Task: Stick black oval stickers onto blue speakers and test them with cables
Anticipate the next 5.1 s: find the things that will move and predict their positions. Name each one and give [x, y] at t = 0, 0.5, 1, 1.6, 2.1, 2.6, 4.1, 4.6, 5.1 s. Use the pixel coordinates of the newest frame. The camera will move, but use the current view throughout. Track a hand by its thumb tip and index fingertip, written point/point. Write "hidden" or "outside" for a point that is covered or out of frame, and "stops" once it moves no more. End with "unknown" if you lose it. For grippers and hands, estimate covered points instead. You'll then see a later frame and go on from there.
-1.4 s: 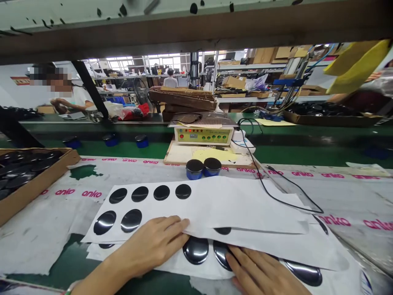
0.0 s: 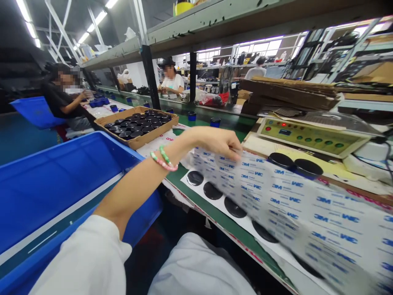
white sheet full of black oval stickers: [289, 209] outside [289, 206] [266, 192] stops
bunch of black sticker edge scraps: hidden hidden hidden hidden hidden [186, 148] [201, 151] hidden hidden
left hand: [242, 161]/[229, 163] [238, 165]/[263, 165] [215, 162]/[219, 166] [222, 168]/[219, 168] [221, 167]/[219, 171] [196, 152]/[195, 155] [208, 157]/[211, 154] [235, 179]/[233, 180] [231, 176]/[230, 179]

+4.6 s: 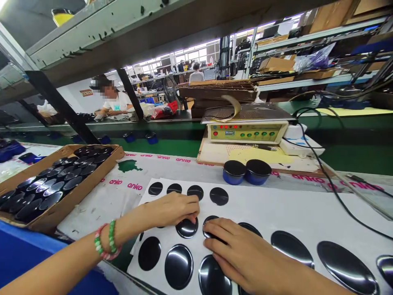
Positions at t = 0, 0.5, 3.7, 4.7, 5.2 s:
round blue speaker with black top: [234, 172] [234, 172] [219, 217] [213, 206] [213, 206]
bunch of black sticker edge scraps: hidden hidden [137, 277] [157, 230] [183, 251]
black oval sticker: [179, 266] [179, 266] [179, 266] [168, 264] [240, 243]
left hand: [196, 217]/[195, 219] [190, 215]/[192, 219] [155, 250]/[161, 245] [168, 219]/[169, 219] [208, 217]/[195, 192]
right hand: [218, 254]/[208, 252] [218, 253]/[206, 249] [214, 213]/[205, 208] [173, 270]/[172, 248] [255, 249]/[258, 260]

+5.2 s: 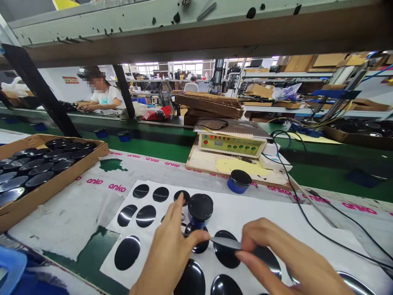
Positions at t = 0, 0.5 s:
round blue speaker with black top: [200, 211] [212, 276]
bunch of black sticker edge scraps: [165, 258] [199, 287]
left hand: [194, 221]/[183, 197] outside/[209, 248]

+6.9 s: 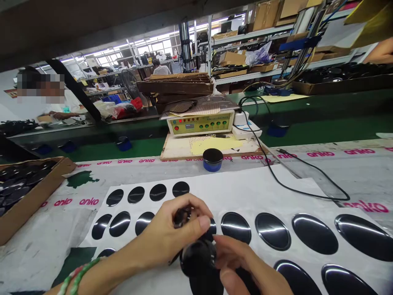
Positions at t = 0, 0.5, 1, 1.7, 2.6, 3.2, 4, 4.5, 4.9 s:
bunch of black sticker edge scraps: [182, 217] [65, 252] hidden hidden hidden hidden hidden [156, 232] [115, 240]
black oval sticker: [198, 258] [159, 292] [159, 277] [159, 277] hidden hidden hidden hidden hidden
black oval sticker: hidden hidden hidden hidden hidden hidden [228, 276] [184, 267] [132, 265]
left hand: [210, 217]/[208, 219] [118, 241]/[77, 262] [208, 219]/[212, 222] [201, 219]/[205, 222] [185, 246]/[199, 261] [196, 262]/[198, 270] [237, 256]/[246, 257] [181, 216]/[180, 225] [135, 205]/[139, 211]

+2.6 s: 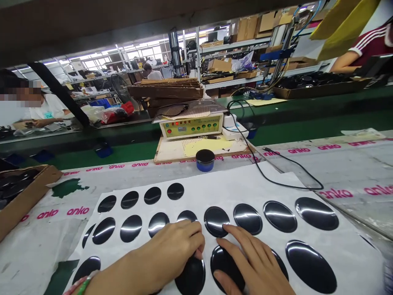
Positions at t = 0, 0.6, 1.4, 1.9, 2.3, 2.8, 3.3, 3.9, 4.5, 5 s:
bunch of black sticker edge scraps: hidden hidden hidden [151, 233] [109, 245] [45, 256] hidden hidden [155, 216] [151, 218]
black oval sticker: hidden hidden [223, 270] [179, 264] [127, 269] [146, 272] [146, 275] [146, 275] [146, 275] hidden
left hand: [180, 247]/[195, 260] [192, 261]/[194, 268] [230, 250]/[239, 251] [175, 215]/[175, 224] [129, 207]/[133, 214] [81, 203]/[77, 219] [210, 213]/[220, 213] [212, 214]/[216, 215] [175, 210]/[155, 219] [219, 258]/[227, 261]
right hand: [221, 270]/[219, 244] [217, 267]/[218, 240] [248, 266]/[241, 250] unknown

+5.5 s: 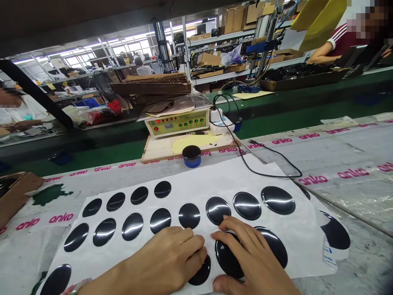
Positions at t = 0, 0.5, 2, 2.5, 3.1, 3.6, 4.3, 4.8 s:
round blue speaker with black top: [236, 124] [236, 124] [236, 124] [236, 124] [236, 124] [237, 119] [215, 152] [215, 152]
bunch of black sticker edge scraps: [124, 222] [118, 226] hidden hidden [155, 217] [155, 219] hidden hidden
left hand: [199, 256]/[204, 254] [148, 222]/[140, 232] [223, 242]/[234, 234] [224, 242]/[226, 247] [175, 221]/[165, 222] [150, 222]/[167, 233] [221, 203]/[225, 206] [221, 205]/[225, 206]
right hand: [219, 275]/[211, 238] [210, 261]/[208, 232] [247, 247]/[238, 229] [246, 247]/[238, 230] [255, 226]/[246, 212] [235, 120]/[236, 114] [245, 223]/[232, 199] [240, 244]/[230, 212]

